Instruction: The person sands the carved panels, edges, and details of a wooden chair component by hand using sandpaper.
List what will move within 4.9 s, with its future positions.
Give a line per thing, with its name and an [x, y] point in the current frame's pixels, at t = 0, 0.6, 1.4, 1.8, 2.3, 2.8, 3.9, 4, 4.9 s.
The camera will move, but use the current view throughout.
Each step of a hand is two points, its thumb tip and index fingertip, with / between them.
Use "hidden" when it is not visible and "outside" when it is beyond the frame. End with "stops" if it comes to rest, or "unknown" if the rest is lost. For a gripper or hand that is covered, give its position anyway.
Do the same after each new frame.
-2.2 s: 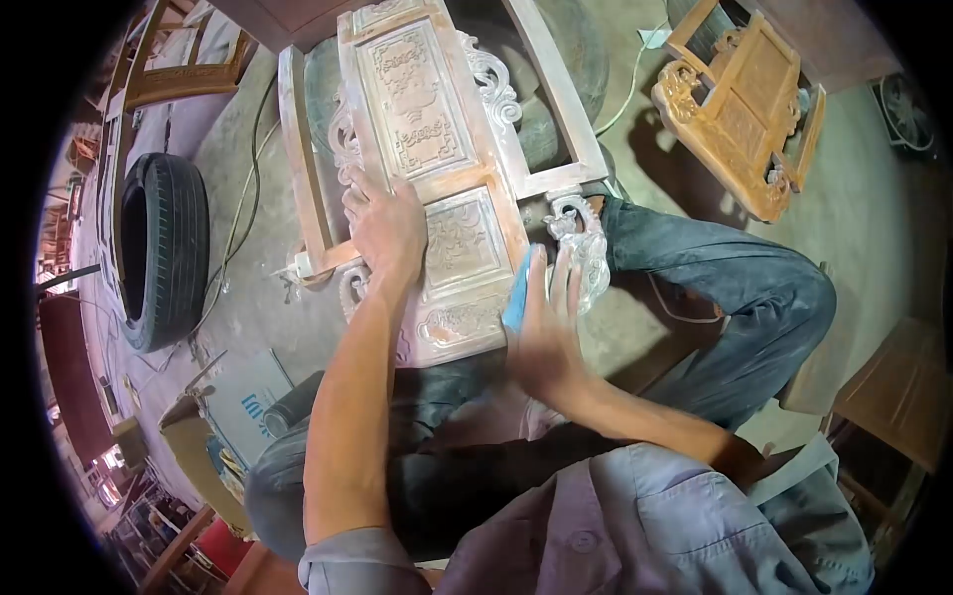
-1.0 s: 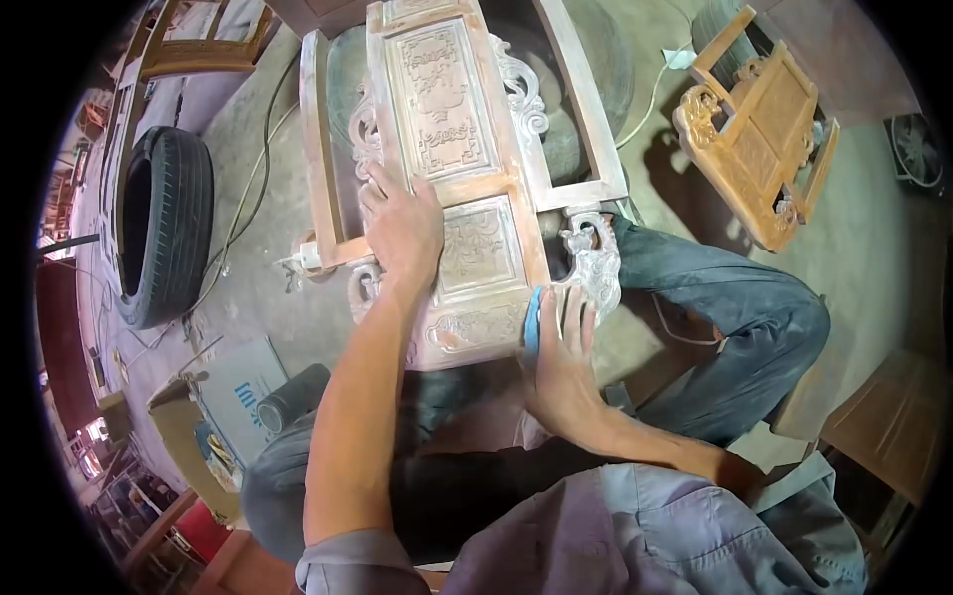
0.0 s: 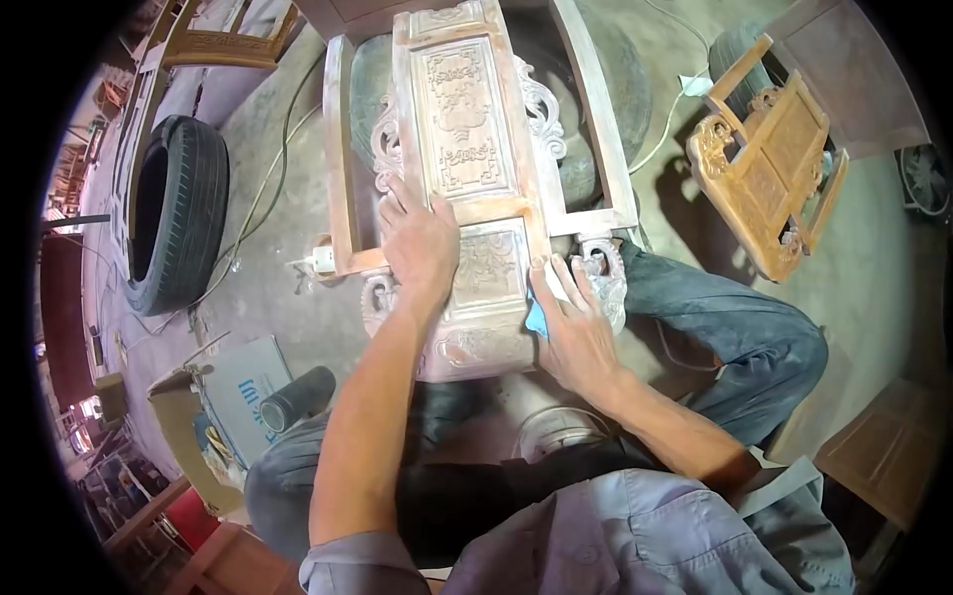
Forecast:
folded blue and white sandpaper: [543, 302] [544, 287] [562, 344] [558, 268] [562, 317] [555, 253] [586, 378] [550, 384] [483, 387]
left hand: [436, 198]/[385, 177] [435, 200]/[384, 176] [437, 199]/[385, 177] [438, 200]/[386, 179] [437, 199]/[382, 177] [440, 199]/[385, 178] [386, 245]/[330, 226] [372, 248]/[324, 247] [377, 248]/[331, 254]
right hand: [540, 338]/[546, 268] [535, 324]/[541, 259] [568, 364]/[542, 316] [581, 294]/[538, 256] [585, 333]/[534, 300] [576, 282]/[524, 238] [595, 387]/[560, 364] [565, 394]/[532, 364] [503, 401]/[474, 372]

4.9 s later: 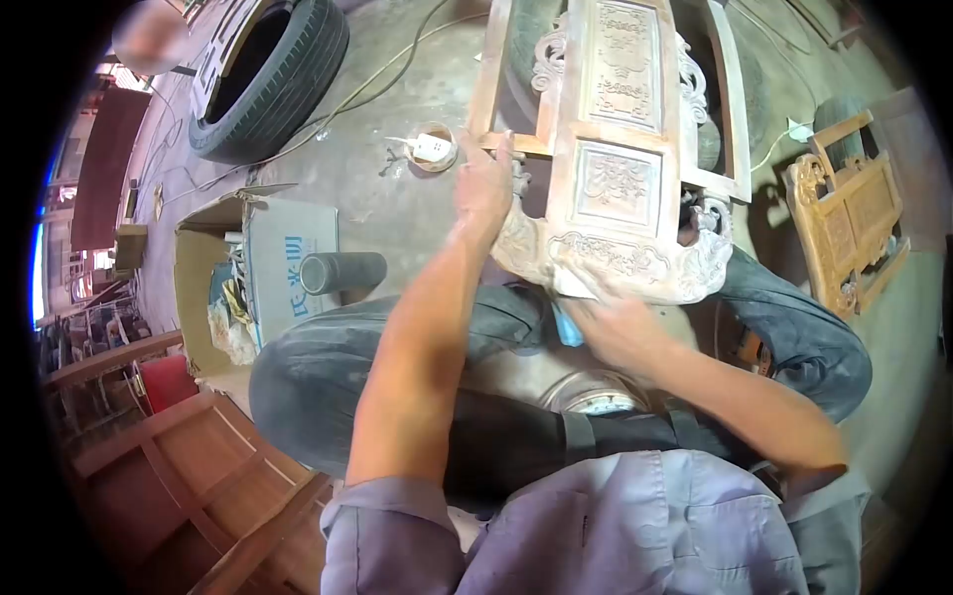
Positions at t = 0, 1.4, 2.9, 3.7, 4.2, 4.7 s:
folded blue and white sandpaper: [569, 303] [640, 316] [632, 313] [611, 309] [680, 320] [686, 269]
left hand: [511, 136]/[454, 132] [515, 133]/[464, 129] [508, 138]/[464, 137] [508, 136]/[460, 134] [515, 132]/[472, 136] [508, 136]/[463, 134]
right hand: [583, 324]/[566, 284] [644, 331]/[625, 290] [646, 328]/[619, 287] [629, 325]/[604, 287] [678, 335]/[653, 297] [678, 266]/[689, 217]

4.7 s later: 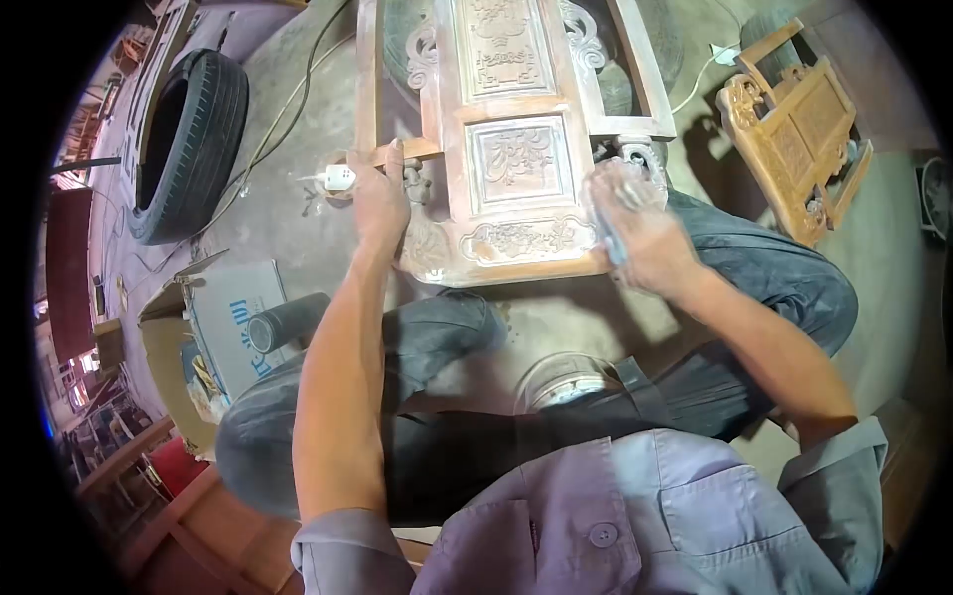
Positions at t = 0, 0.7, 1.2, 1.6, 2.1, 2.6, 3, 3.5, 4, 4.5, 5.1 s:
folded blue and white sandpaper: [612, 235] [675, 102] [699, 181] [628, 203] [629, 201] [651, 204] [612, 220] [481, 230] [642, 193] [640, 169] [649, 165]
left hand: [397, 147]/[358, 158] [404, 94]/[363, 110] [428, 95]/[408, 79] [437, 88]/[428, 93] [442, 87]/[429, 98] [448, 85]/[431, 96] [447, 82]/[430, 97] [447, 80]/[432, 93] [450, 77]/[430, 90] [458, 75]/[439, 87] [457, 76]/[438, 87]
right hand: [603, 234]/[602, 178] [657, 119]/[654, 79] [703, 194]/[720, 154] [648, 241]/[627, 171] [631, 244]/[619, 177] [642, 239]/[637, 179] [617, 255]/[587, 201] [516, 273]/[469, 226] [641, 225]/[635, 161] [636, 199]/[638, 138] [640, 189]/[644, 131]

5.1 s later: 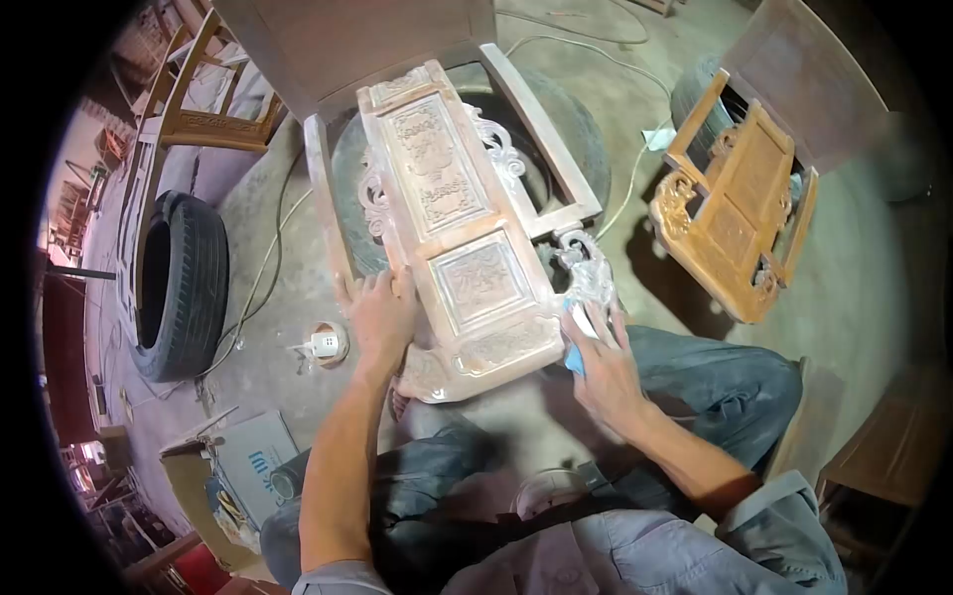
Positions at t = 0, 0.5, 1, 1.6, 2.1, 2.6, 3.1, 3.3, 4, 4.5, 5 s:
folded blue and white sandpaper: [578, 335] [534, 284] [539, 309] [634, 264] [593, 227] [623, 286] [520, 358] [549, 351] [534, 356] [472, 382] [599, 366]
left hand: [405, 271]/[392, 276] [406, 275]/[394, 281] [406, 272]/[393, 282] [408, 300]/[398, 309] stops
right hand: [573, 354]/[569, 307] [530, 315]/[532, 263] [532, 335]/[532, 288] [629, 290]/[628, 242] [590, 255]/[593, 204] [611, 297]/[606, 248] [546, 377]/[493, 341] [567, 364]/[522, 326] [543, 379]/[505, 339] [501, 402]/[459, 368] [602, 382]/[590, 331]

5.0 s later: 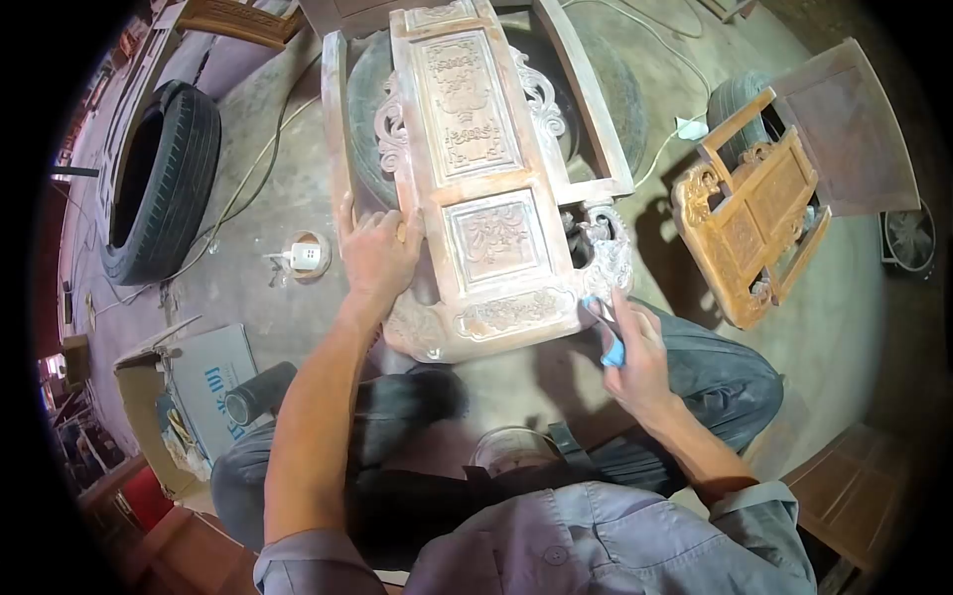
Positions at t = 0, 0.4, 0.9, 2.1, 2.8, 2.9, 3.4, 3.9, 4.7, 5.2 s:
folded blue and white sandpaper: [606, 332] [580, 333] [591, 330] [599, 319] [586, 331] [582, 330] [588, 331] [565, 316] [586, 330] [573, 336]
right hand: [603, 348]/[606, 293] [589, 347]/[570, 301] [600, 342]/[571, 303] [606, 335]/[568, 308] [593, 353]/[566, 309] [591, 346]/[566, 300] [595, 348]/[572, 302] [578, 330]/[539, 300] [596, 342]/[555, 312] [581, 343]/[535, 323]

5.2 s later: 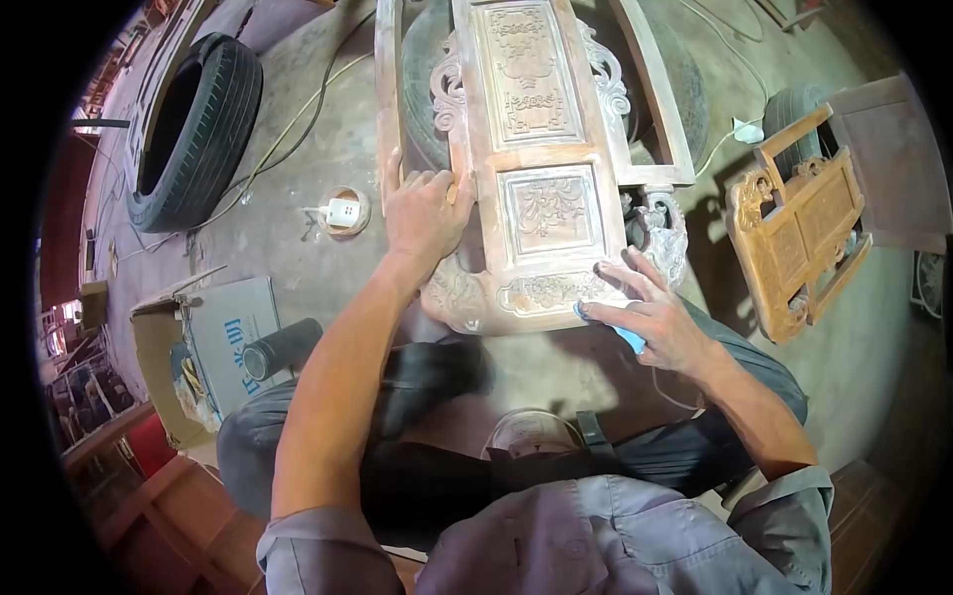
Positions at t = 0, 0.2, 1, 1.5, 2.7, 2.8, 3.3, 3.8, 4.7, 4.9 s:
folded blue and white sandpaper: [618, 326] [616, 326] [592, 330] [557, 335] [525, 325] [550, 340] [540, 324] [528, 337] [502, 352] [452, 336]
right hand: [624, 334]/[583, 307] [625, 330]/[583, 309] [605, 334]/[567, 308] [568, 344]/[525, 305] [536, 348]/[504, 299] [560, 358]/[527, 313] [557, 341]/[516, 305] [546, 362]/[503, 311] [520, 368]/[477, 333] [477, 361]/[435, 323]

